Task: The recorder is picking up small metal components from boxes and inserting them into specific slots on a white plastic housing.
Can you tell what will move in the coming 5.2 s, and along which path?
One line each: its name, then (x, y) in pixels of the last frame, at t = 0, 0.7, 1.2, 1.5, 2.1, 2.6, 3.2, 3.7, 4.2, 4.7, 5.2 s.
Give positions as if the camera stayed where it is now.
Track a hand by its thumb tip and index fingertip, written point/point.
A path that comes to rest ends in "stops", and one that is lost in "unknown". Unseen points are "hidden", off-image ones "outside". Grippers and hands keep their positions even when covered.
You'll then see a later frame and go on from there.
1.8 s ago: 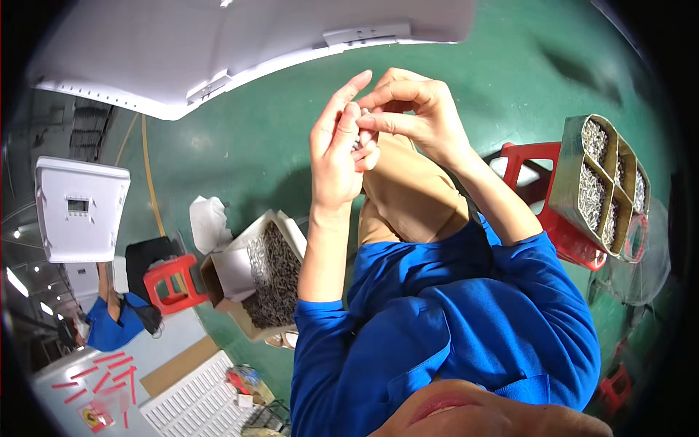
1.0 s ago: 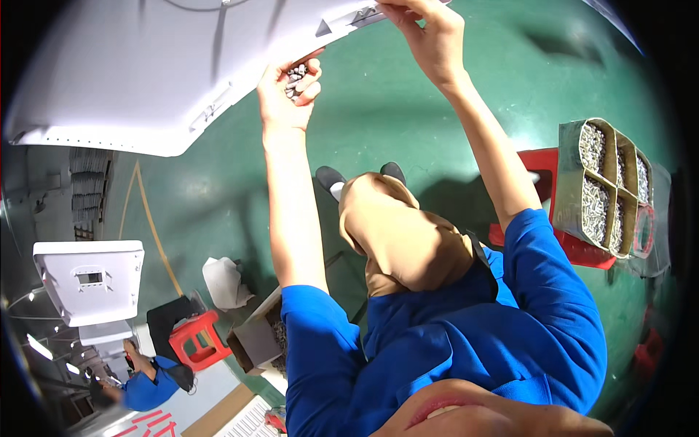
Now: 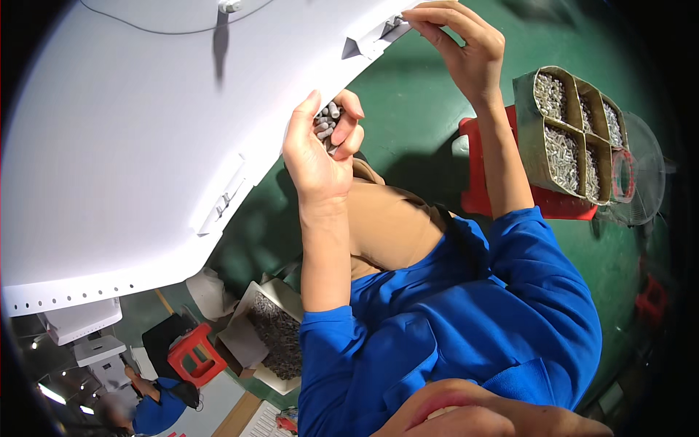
white plastic housing: (147, 115) (164, 131) (210, 61) (259, 19) (272, 11) (274, 9) (275, 19) outside outside outside outside
handful of small gray sleeves: (327, 123) (351, 126) (383, 102) (405, 91) (421, 77) (425, 78) (296, 115) (391, 67) (412, 67) (429, 50) (447, 42)
left hand: (306, 92)/(337, 101) (334, 91)/(354, 107) (364, 66)/(396, 86) (388, 57)/(420, 72) (405, 41)/(430, 55) (410, 41)/(438, 60) (246, 71)/(306, 84) (368, 23)/(399, 43) (390, 15)/(423, 50) (411, 14)/(461, 30) (433, 4)/(479, 36)
right hand: (419, 26)/(414, 16) (383, 135)/(374, 110) (438, 70)/(444, 64) (513, 43)/(524, 45) (506, 40)/(509, 31) (508, 40)/(516, 35) (454, 23)/(455, 18) (406, 43)/(402, 28) (428, 65)/(426, 50) outside outside

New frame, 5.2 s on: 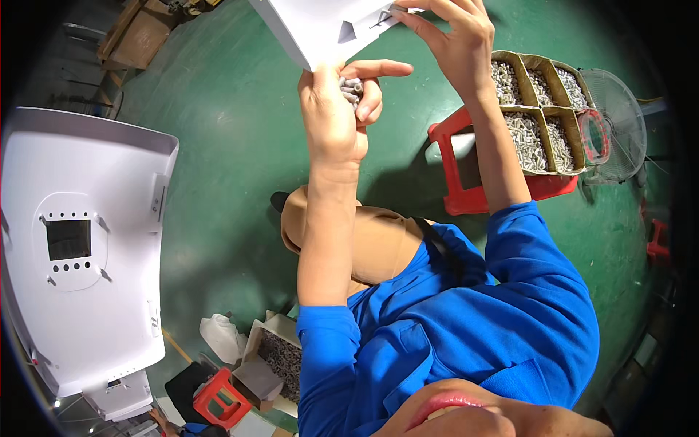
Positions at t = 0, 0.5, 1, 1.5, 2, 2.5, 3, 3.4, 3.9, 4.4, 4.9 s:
white plastic housing: (322, 20) outside outside hidden hidden hidden hidden hidden hidden hidden hidden
white plastic housing: (85, 246) (85, 246) (85, 246) (85, 246) (61, 264) (83, 285) (103, 297) (117, 324) (127, 269) (161, 147) (167, 138)
handful of small gray sleeves: (351, 91) (376, 56) (343, 99) (320, 132) (192, 197) (215, 196) (245, 191) (245, 194) (280, 172) (309, 133) (319, 127)
left hand: (331, 60)/(379, 73) (360, 33)/(396, 46) (378, 7)/(404, 24) (304, 105)/(322, 100) (171, 177)/(184, 173) (199, 175)/(207, 179) (222, 170)/(246, 168) (226, 170)/(248, 175) (246, 145)/(282, 155) (286, 103)/(331, 92) (299, 98)/(341, 85)
right hand: (403, 18)/(407, 4) (393, 49)/(387, 38) (403, 53)/(391, 31) (319, 116)/(313, 105) (220, 91)/(210, 88) (256, 91)/(248, 88) (296, 86)/(293, 82) (293, 91)/(287, 85) (289, 166)/(281, 160) (400, 59)/(402, 47) (404, 50)/(403, 43)

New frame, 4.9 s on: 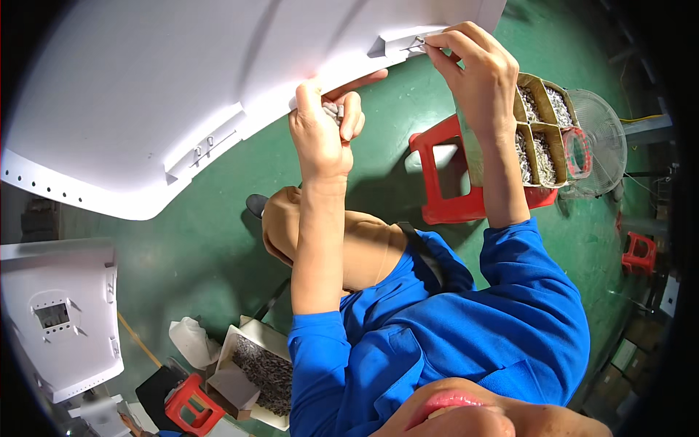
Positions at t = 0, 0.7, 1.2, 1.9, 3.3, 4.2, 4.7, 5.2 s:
white plastic housing: (186, 66) (150, 136) (272, 53) (297, 27) outside outside hidden hidden
handful of small gray sleeves: (333, 111) (276, 170) (308, 131) (337, 117) (384, 71) (430, 49) (458, 33) (480, 22)
left hand: (316, 78)/(362, 71) (232, 117)/(295, 116) (285, 82)/(330, 91) (310, 62)/(363, 74) (364, 22)/(419, 32) (420, 2)/(453, 17) outside/(504, 26) outside/(501, 24)
right hand: (430, 46)/(432, 39) (359, 78)/(344, 55) (331, 129)/(324, 109) (343, 102)/(336, 88) (436, 6)/outside outside (491, 38)/(484, 25) outside

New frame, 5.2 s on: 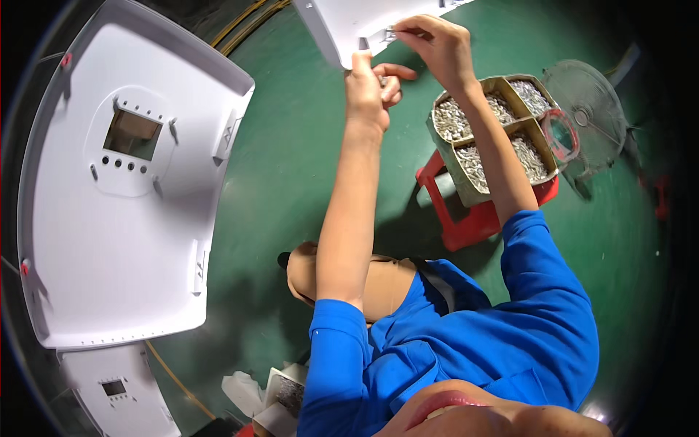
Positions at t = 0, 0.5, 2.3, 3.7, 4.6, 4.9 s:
white plastic housing: (360, 17) outside (298, 92) (298, 92) hidden hidden
white plastic housing: (129, 180) (129, 180) (219, 174) (242, 182) (225, 163) (228, 166)
handful of small gray sleeves: (382, 83) hidden (257, 225) (272, 221) (289, 216) (301, 221)
left hand: (364, 49)/(400, 75) (394, 40)/(411, 49) (230, 214)/(247, 188) (253, 215)/(264, 191) (267, 205)/(279, 181) (268, 204)/(285, 178)
right hand: (403, 33)/(399, 24) (401, 30)/(397, 21) (256, 177)/(250, 171) (289, 219)/(275, 213) (297, 164)/(289, 165) (310, 153)/(304, 152)

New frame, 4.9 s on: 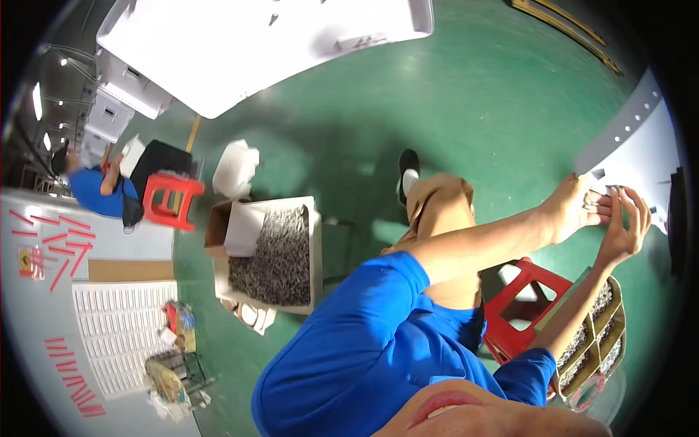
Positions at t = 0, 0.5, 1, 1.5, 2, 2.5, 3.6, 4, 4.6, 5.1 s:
white plastic housing: (639, 153) (649, 173) (649, 173) hidden hidden hidden hidden hidden hidden hidden
handful of small gray sleeves: (584, 205) (521, 201) (451, 198) (350, 240) (248, 271) (275, 256) (269, 288) (269, 285) (263, 301) (268, 302)
left hand: (598, 175)/(611, 184) (528, 179)/(541, 166) (448, 174)/(466, 168) (343, 220)/(359, 211) (246, 258)/(251, 249) (286, 251)/(281, 249) (278, 283)/(277, 280) (276, 279)/(274, 274) (273, 296)/(273, 294) (278, 297)/(273, 294)
right hand: (618, 196)/(622, 193) (571, 195)/(578, 186) (458, 197)/(461, 186) (361, 229)/(354, 221) (272, 231)/(264, 218) (300, 245)/(293, 240) (285, 263)/(282, 259) (296, 267)/(297, 265) (292, 289)/(288, 286) (278, 287)/(276, 285)

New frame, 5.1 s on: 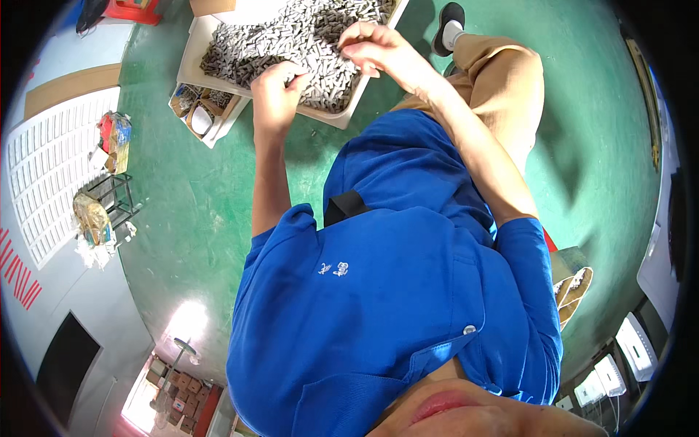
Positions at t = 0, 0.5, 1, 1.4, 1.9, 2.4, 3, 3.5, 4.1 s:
handful of small gray sleeves: (288, 82) (296, 88) (282, 74) (338, 22) (379, 2) (258, 42) (269, 45) (288, 56) (309, 47)
left hand: (311, 78)/(304, 70) (313, 90)/(306, 82) (294, 58)/(299, 61) (344, 7)/(351, 12) outside (235, 16)/(243, 9) (286, 30)/(289, 27) (306, 51)/(305, 42) (324, 46)/(323, 36)
right hand: (342, 56)/(335, 52) (328, 77)/(329, 75) (337, 67)/(335, 60) (360, 4)/(350, 15) outside (342, 82)/(325, 71) outside (346, 40)/(340, 33) (351, 10)/(350, 6)

